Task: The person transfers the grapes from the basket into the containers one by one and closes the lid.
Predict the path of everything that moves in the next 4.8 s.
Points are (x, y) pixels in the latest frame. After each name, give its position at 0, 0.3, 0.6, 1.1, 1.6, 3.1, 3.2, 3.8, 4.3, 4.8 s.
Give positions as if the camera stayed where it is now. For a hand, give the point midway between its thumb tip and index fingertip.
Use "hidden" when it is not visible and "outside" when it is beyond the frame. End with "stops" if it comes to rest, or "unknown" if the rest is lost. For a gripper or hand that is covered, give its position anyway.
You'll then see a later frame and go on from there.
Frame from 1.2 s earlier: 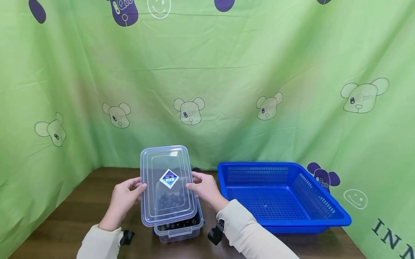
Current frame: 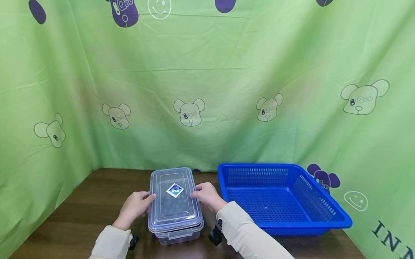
left hand: (166, 196) (168, 199) (169, 201) (169, 202) (168, 204) (169, 205) (169, 206) stops
right hand: (201, 195) (204, 197) (205, 198) (206, 198) (206, 199) (206, 199) stops

